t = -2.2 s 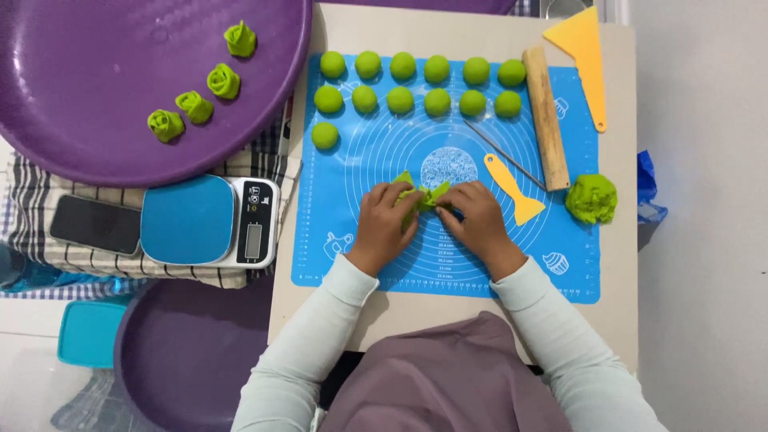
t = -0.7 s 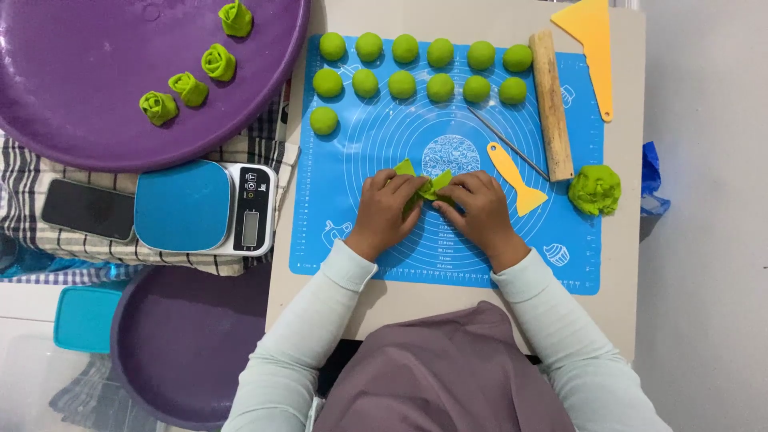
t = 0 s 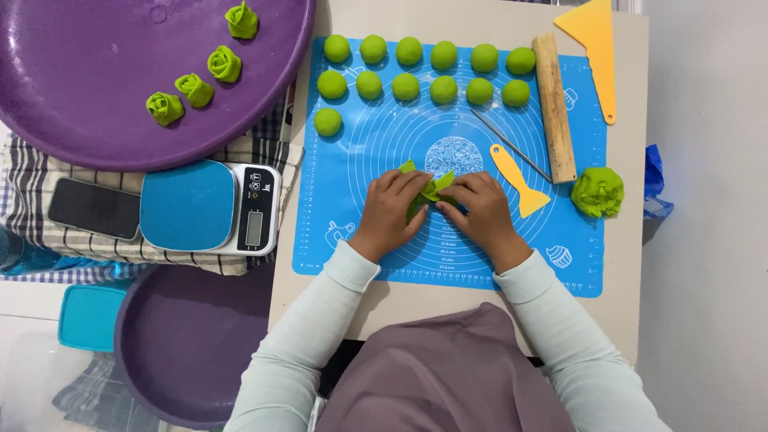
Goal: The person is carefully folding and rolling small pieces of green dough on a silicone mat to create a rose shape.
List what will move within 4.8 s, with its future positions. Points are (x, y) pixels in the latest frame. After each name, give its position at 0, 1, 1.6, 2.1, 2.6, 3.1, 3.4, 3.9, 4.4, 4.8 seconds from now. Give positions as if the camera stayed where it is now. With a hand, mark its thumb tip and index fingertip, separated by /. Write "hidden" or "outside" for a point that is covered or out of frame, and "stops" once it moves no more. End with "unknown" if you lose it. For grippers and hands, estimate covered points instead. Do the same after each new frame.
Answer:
right hand: (440, 201)/(442, 194) (441, 198)/(442, 191) (437, 199)/(438, 189) (441, 192)/(441, 188) (442, 187)/(440, 181) (443, 186)/(439, 181) (443, 191)/(440, 183) (444, 194)/(441, 188) (443, 186)/(442, 180) (440, 184)/(438, 179)

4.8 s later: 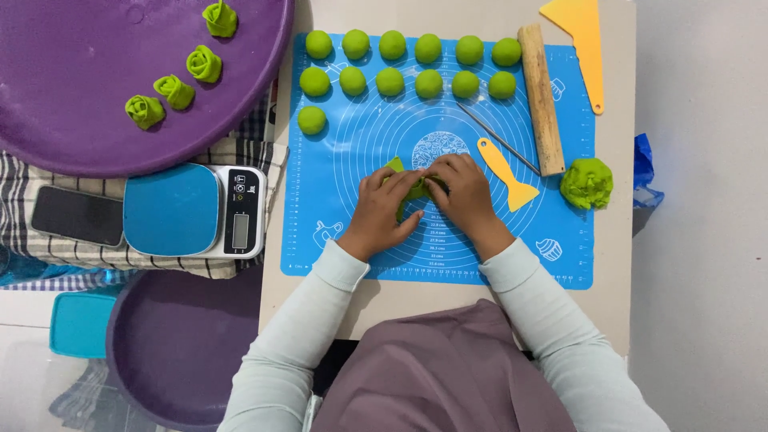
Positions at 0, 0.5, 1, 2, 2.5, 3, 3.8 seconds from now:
left hand: (421, 212)/(425, 173) (420, 212)/(423, 174) (409, 199)/(405, 165) (402, 205)/(394, 195) (408, 205)/(398, 195) (411, 209)/(399, 194) (413, 208)/(397, 188)

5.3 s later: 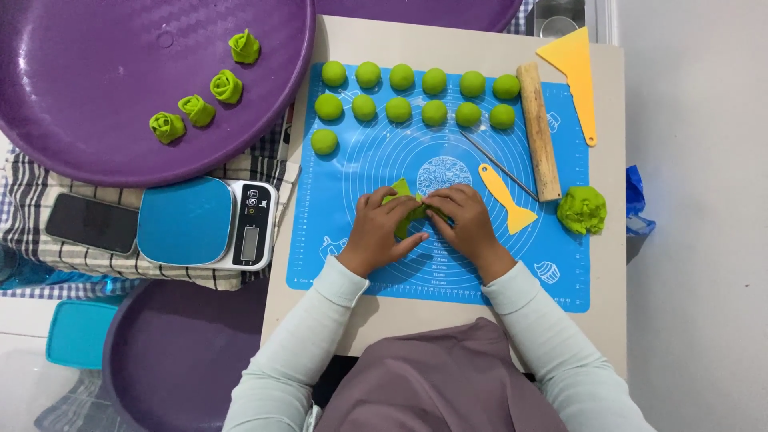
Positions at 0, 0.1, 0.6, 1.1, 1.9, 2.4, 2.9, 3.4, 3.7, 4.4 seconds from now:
left hand: (425, 234)/(418, 207) (425, 233)/(418, 207) (425, 236)/(420, 209) (425, 236)/(420, 210) (414, 209)/(417, 207) (417, 217)/(417, 213) (419, 223)/(421, 208) (411, 218)/(414, 201) stops

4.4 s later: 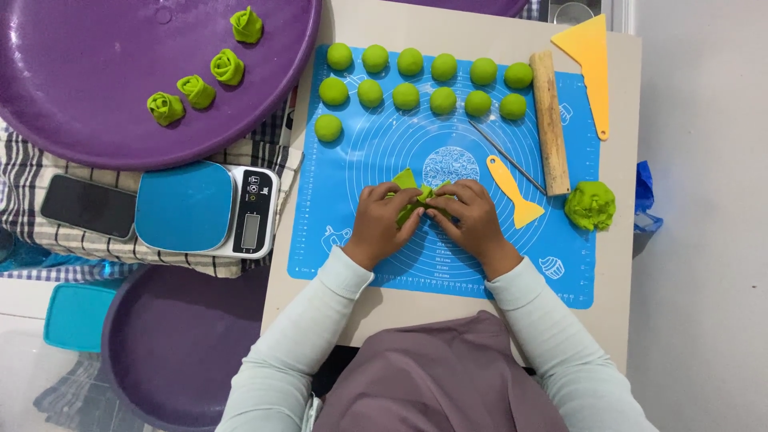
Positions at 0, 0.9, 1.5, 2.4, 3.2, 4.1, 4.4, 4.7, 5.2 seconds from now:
left hand: (418, 209)/(420, 195) (418, 202)/(420, 195) (420, 198)/(422, 196) (420, 210)/(420, 203) (424, 215)/(426, 198) (419, 208)/(420, 189) (419, 210)/(419, 189) (423, 215)/(422, 185) (416, 204)/(400, 171)
right hand: (428, 209)/(427, 203) (432, 204)/(426, 200) (431, 203)/(427, 198) (428, 208)/(426, 205) (429, 210)/(427, 205) (456, 192)/(454, 183) (463, 192)/(463, 180) (476, 186)/(477, 173) (498, 182)/(491, 166)

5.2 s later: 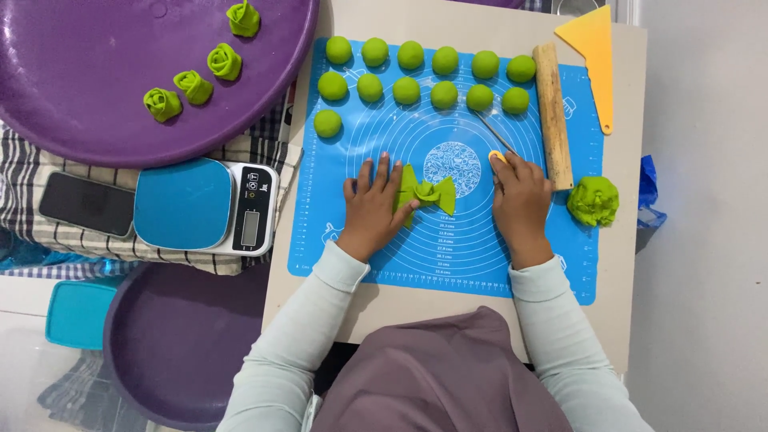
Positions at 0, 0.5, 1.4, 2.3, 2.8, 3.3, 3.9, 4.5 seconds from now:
left hand: (417, 199)/(400, 166) (392, 186)/(395, 168) (399, 174)/(400, 173) (403, 179)/(404, 160) (407, 182)/(406, 170) (401, 184)/(401, 183) (402, 177)/(405, 172) (408, 179)/(406, 166)
right hand: (499, 177)/(493, 160) (499, 176)/(487, 161) (474, 175)/(466, 160) (410, 166)/(413, 170) (402, 173)/(411, 175) (403, 174)/(407, 172) stops

